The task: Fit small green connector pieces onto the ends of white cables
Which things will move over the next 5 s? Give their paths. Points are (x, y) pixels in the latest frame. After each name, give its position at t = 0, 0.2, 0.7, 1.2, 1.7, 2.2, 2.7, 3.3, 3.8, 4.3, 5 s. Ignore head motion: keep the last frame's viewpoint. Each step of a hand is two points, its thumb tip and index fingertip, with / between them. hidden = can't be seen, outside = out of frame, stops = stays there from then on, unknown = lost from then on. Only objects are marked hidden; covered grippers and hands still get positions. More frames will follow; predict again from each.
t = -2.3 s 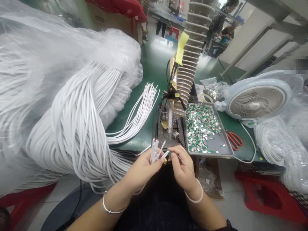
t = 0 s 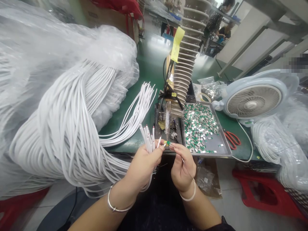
bunch of white cables: (149, 141) (149, 140) (148, 139) (148, 139) (149, 140) (148, 139) (148, 139) (151, 144) (153, 145) (153, 142) (154, 139)
small green connector: (167, 143) (168, 143) (169, 141) (169, 140) (169, 143) (169, 141) (168, 141) (169, 148) (168, 150) (167, 144) (168, 140)
single white cable: (164, 146) (164, 146) (164, 144) (164, 144) (164, 145) (164, 144) (164, 145) (164, 151) (164, 153) hidden hidden
left hand: (167, 147)/(166, 144) (167, 147)/(165, 143) (167, 145)/(165, 143) (167, 144)/(166, 142) (166, 145)/(165, 143) (167, 144)/(166, 142) (168, 144)/(166, 142) (167, 149)/(166, 150) (167, 151)/(165, 158) (167, 149)/(166, 152) (166, 144)/(166, 146)
right hand: (178, 156)/(174, 150) (176, 154)/(171, 148) (173, 152)/(169, 145) (174, 152)/(169, 145) (173, 153)/(168, 147) (173, 151)/(168, 144) (173, 152)/(168, 146) (176, 150)/(170, 146) (174, 152)/(168, 150) (178, 151)/(173, 148) (174, 149)/(169, 146)

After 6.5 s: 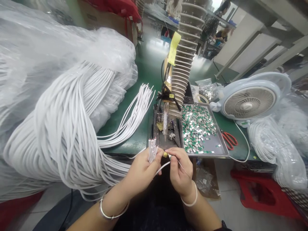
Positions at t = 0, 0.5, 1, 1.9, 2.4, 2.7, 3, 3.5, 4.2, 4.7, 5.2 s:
bunch of white cables: (152, 151) (147, 139) (146, 146) (150, 147) (149, 146) (150, 145) (149, 141) (149, 140) (149, 138) (149, 140) (151, 143)
small green connector: hidden hidden (192, 134) (166, 148) (165, 147) (165, 147) (165, 144) (166, 144) (167, 142) (167, 143) (165, 149)
thin solder wire: (181, 166) (203, 151) (203, 149) (180, 157) (180, 158) (179, 159) (181, 161) (179, 160) (178, 161) (178, 161) (181, 158)
left hand: (162, 153)/(164, 161) (157, 145)/(157, 151) (160, 150)/(157, 152) (162, 148)/(162, 150) (161, 148)/(163, 150) (161, 148)/(162, 152) (162, 146)/(160, 151) (163, 145)/(161, 147) (164, 144)/(161, 147) (163, 145)/(162, 145) (165, 148)/(164, 149)
right hand: (173, 158)/(167, 155) (191, 139)/(187, 138) (195, 137)/(190, 135) (171, 151)/(169, 149) (170, 151)/(167, 149) (170, 152)/(167, 148) (178, 156)/(178, 143) (174, 152)/(168, 148) (172, 151)/(167, 146) (173, 152)/(167, 147) (169, 151)/(165, 149)

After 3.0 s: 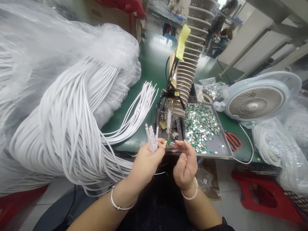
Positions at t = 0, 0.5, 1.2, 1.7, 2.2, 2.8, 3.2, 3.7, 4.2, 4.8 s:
thin solder wire: (184, 160) (183, 159) (182, 160) (182, 161) (184, 157) (185, 153) (185, 153) (185, 152) (185, 153) (183, 156)
right hand: (182, 156)/(182, 142) (177, 151)/(172, 147) (176, 150)/(171, 144) (176, 151)/(171, 146) (173, 150)/(169, 148) (174, 147)/(170, 149) (174, 146)/(169, 145) (174, 145)/(170, 144) (173, 147)/(169, 147) (174, 148)/(169, 149)

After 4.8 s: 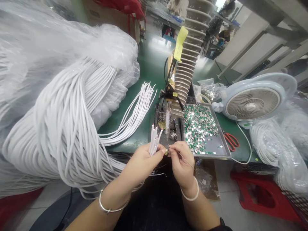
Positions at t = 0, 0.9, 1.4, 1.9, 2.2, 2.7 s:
bunch of white cables: (154, 141) (153, 137) (152, 135) (153, 140) (150, 144) (139, 137)
small green connector: (167, 150) (167, 140) (167, 139) (166, 142) (169, 156) hidden
thin solder wire: (182, 157) (181, 152) (181, 154) (181, 157) (182, 162) (179, 163)
single white cable: (164, 152) hidden hidden hidden (161, 161) (162, 175)
left hand: (165, 150)/(165, 155) (165, 144)/(164, 146) (165, 144)/(163, 145) (165, 147)/(163, 149) (162, 148)/(162, 154) (152, 137)/(154, 145)
right hand: (173, 148)/(168, 150) (176, 149)/(170, 145) (175, 148)/(170, 145) (174, 151)/(168, 148) (174, 157)/(166, 154) (175, 169)/(167, 163)

